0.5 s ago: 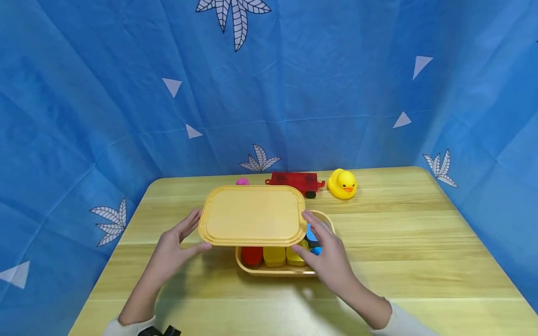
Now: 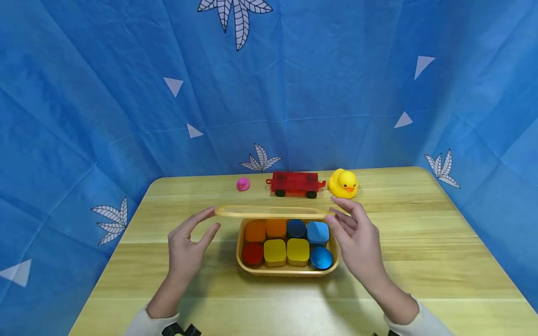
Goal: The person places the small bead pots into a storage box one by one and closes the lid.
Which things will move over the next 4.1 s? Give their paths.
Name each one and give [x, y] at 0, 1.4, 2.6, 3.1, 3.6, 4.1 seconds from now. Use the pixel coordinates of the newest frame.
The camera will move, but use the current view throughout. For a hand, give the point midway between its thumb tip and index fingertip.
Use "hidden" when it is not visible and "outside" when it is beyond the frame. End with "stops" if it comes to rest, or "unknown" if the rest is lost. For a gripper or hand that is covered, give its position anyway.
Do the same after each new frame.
yellow storage box lid: [272, 212] [285, 234] [285, 242] stops
left hand: [220, 216] [243, 217] [245, 224] stops
right hand: [330, 209] [331, 212] [328, 221] [326, 220] stops

